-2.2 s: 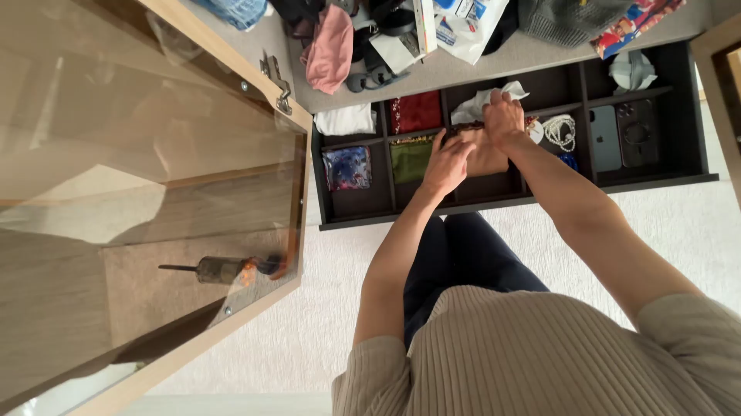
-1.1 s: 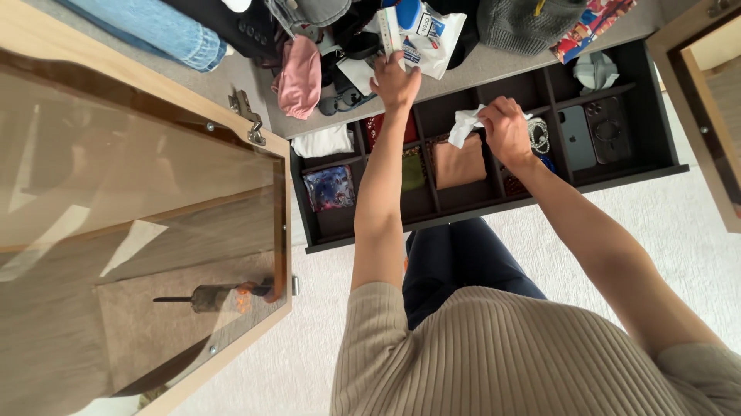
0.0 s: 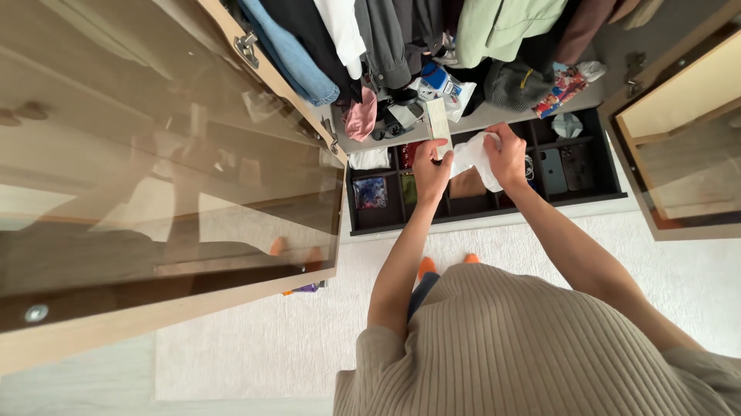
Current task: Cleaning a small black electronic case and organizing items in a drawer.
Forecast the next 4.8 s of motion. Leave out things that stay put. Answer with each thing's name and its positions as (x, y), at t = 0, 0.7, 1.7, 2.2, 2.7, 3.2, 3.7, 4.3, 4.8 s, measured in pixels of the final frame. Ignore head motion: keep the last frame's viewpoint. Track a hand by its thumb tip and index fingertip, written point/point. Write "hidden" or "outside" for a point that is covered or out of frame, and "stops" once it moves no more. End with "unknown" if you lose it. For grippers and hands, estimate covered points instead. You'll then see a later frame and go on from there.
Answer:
white wet wipe: (475, 156) (493, 180) (454, 175) (440, 172) (441, 185) (433, 156) (437, 134) (433, 145) (438, 179)
slim white carton box: (439, 125) (450, 148) (454, 144) (449, 144) (448, 147) (440, 135) hidden hidden (444, 138)
left hand: (452, 153)/(445, 142) (444, 149)/(444, 137) (430, 144)/(459, 141) (435, 150)/(455, 138) (430, 150)/(453, 147) (438, 150)/(450, 137) (439, 145)/(453, 128) (438, 145)/(448, 127) (428, 147)/(448, 139)
right hand: (487, 135)/(488, 131) (502, 151)/(499, 160) (449, 198)/(449, 169) (448, 190)/(446, 154) (447, 206)/(444, 166) (440, 175)/(442, 134) (440, 153)/(447, 110) (438, 165)/(441, 120) (444, 201)/(444, 156)

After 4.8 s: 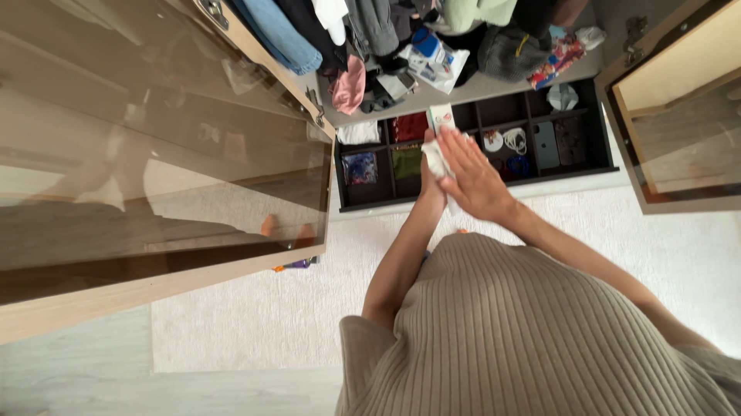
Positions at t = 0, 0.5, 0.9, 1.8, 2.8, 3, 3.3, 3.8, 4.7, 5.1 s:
white wet wipe: (437, 158) (428, 139) (485, 151) (446, 160) (434, 133) (435, 143) (427, 142) (430, 139) (439, 153) (498, 113)
slim white carton box: (442, 124) (441, 115) (440, 129) (441, 124) (437, 103) (443, 111) (445, 115) (442, 111) (443, 120) (448, 135)
left hand: (427, 135)/(446, 128) (434, 132)/(449, 120) (417, 121)/(451, 130) (427, 129)/(450, 129) (426, 124)/(439, 103) (432, 119)/(437, 99) (421, 117)/(441, 91) (419, 120)/(435, 92) (425, 123)/(441, 94) (438, 118)/(448, 92)
right hand: (442, 179)/(443, 137) (438, 159)/(439, 118) (496, 155)/(490, 133) (453, 172)/(446, 151) (441, 150)/(439, 117) (440, 171)/(437, 135) (434, 171)/(432, 132) (435, 168)/(429, 133) (447, 175)/(438, 152) (502, 134)/(495, 125)

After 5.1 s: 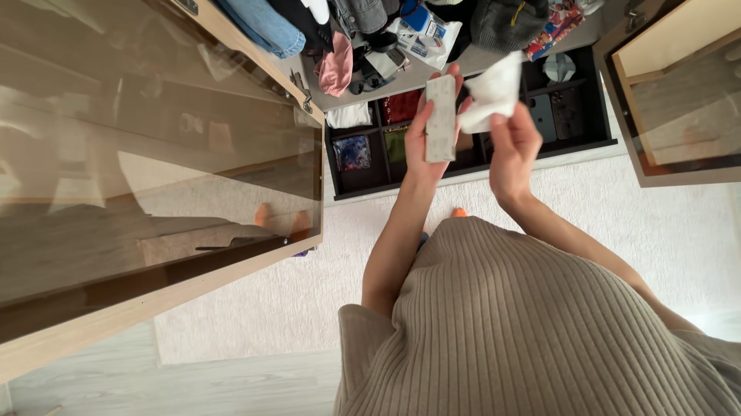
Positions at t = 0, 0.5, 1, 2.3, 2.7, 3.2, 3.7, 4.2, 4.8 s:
white wet wipe: (493, 92) (433, 139) (431, 103) (442, 131) (448, 134) (480, 62) (471, 90) (474, 89) (478, 92)
slim white carton box: (440, 118) (423, 95) hidden (424, 91) (430, 92) (457, 124) (459, 145) stops
left hand: (429, 100)/(439, 71) (417, 99)/(404, 68) (423, 107)/(418, 87) (417, 91)/(408, 67) (422, 91)/(415, 66) (451, 102)/(466, 96) (462, 111)/(476, 104) stops
right hand: (498, 115)/(490, 105) (457, 154)/(449, 117) (447, 108)/(440, 74) (461, 144)/(458, 119) (471, 143)/(464, 127) (486, 77)/(479, 69) (477, 107)/(468, 107) (479, 106)/(470, 105) (476, 105)/(478, 91)

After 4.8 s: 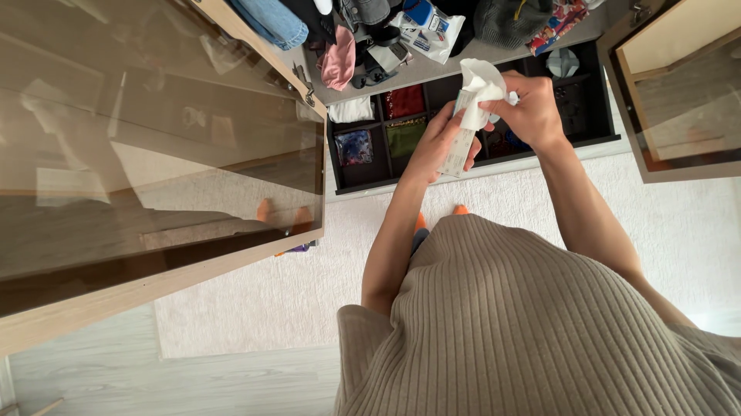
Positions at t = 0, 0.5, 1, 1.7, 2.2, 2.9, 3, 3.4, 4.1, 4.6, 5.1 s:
white wet wipe: (482, 89) (480, 95) (480, 109) (521, 133) (499, 101) (488, 70) (487, 69) (477, 63) (472, 65) (474, 64) (465, 69)
slim white carton box: (460, 139) (459, 145) (461, 155) (482, 146) (462, 98) (457, 70) (457, 72) (452, 72) (451, 71) (457, 73) (455, 76)
left hand: (462, 111)/(478, 104) (464, 115)/(477, 112) (466, 128)/(480, 119) (470, 133)/(483, 147) (439, 103)/(433, 104) (438, 82)/(433, 72) (433, 87)/(433, 74) (427, 94)/(430, 74) (438, 82)/(432, 77) (446, 88)/(443, 78) (456, 92)/(453, 77)
right hand: (480, 102)/(482, 88) (483, 112)/(483, 99) (482, 128)/(481, 124) (515, 130)/(517, 120) (496, 93)/(507, 91) (485, 68)/(491, 61) (484, 66)/(490, 60) (478, 66)/(488, 56) (473, 70)/(484, 59) (479, 71)/(483, 65) (470, 76)/(474, 66)

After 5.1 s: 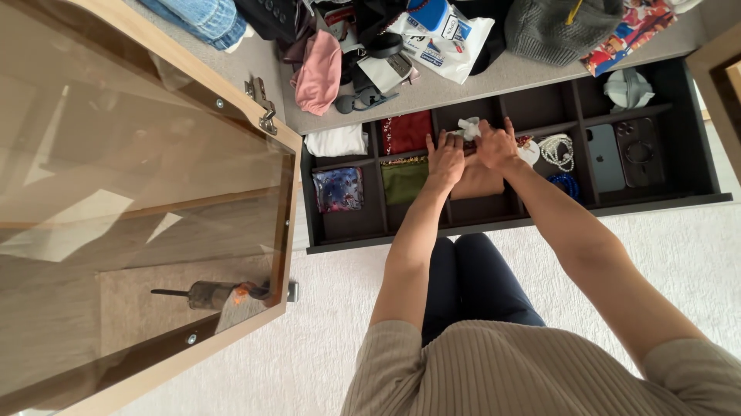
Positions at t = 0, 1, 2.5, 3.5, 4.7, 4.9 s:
white wet wipe: (470, 128) (487, 131) (469, 157) (490, 149) (499, 191) (493, 177)
small round black case: (384, 45) (384, 45) (431, 132) (463, 191) (460, 192) (457, 194)
left hand: (460, 151)/(457, 135) (417, 71)/(396, 72) (438, 165)/(433, 146) (418, 167)/(458, 159) (441, 154)/(480, 141) (438, 154)/(463, 138)
right hand: (476, 137)/(480, 126) (490, 142)/(493, 126) (481, 147)/(467, 146) (493, 154)/(488, 149) (488, 229)/(460, 215) (482, 209)/(463, 182)

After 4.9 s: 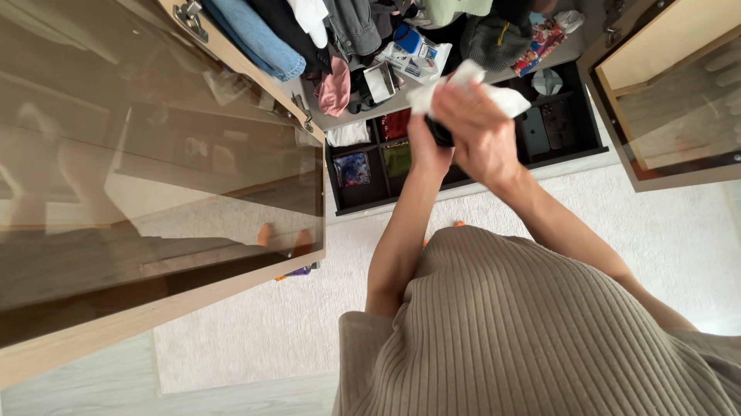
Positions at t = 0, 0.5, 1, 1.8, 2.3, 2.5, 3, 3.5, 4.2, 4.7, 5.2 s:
white wet wipe: (469, 92) (467, 95) (468, 99) (471, 101) (466, 113) (465, 113) (470, 100) (492, 118) (459, 120) (477, 103) (452, 120)
small round black case: (441, 125) (437, 127) (439, 109) (448, 121) (445, 132) (438, 124) (438, 108) (429, 105) (440, 112) (436, 114) (436, 106)
left hand: (421, 98)/(442, 83) (417, 99)/(435, 85) (418, 91)/(447, 76) (427, 103)/(448, 94) (421, 118)/(439, 111) (416, 114)/(435, 103) (412, 95)/(443, 80) (408, 90)/(436, 74) (416, 96)/(445, 83) (409, 98)/(439, 74) (401, 98)/(437, 77)
right hand: (463, 125)/(445, 100) (459, 129)/(435, 108) (464, 137)/(439, 112) (475, 143)/(450, 121) (471, 152)/(448, 136) (463, 152)/(440, 127) (466, 144)/(439, 111) (509, 111)/(501, 92) (472, 119)/(462, 98) (503, 119)/(494, 95) (423, 158)/(427, 120)

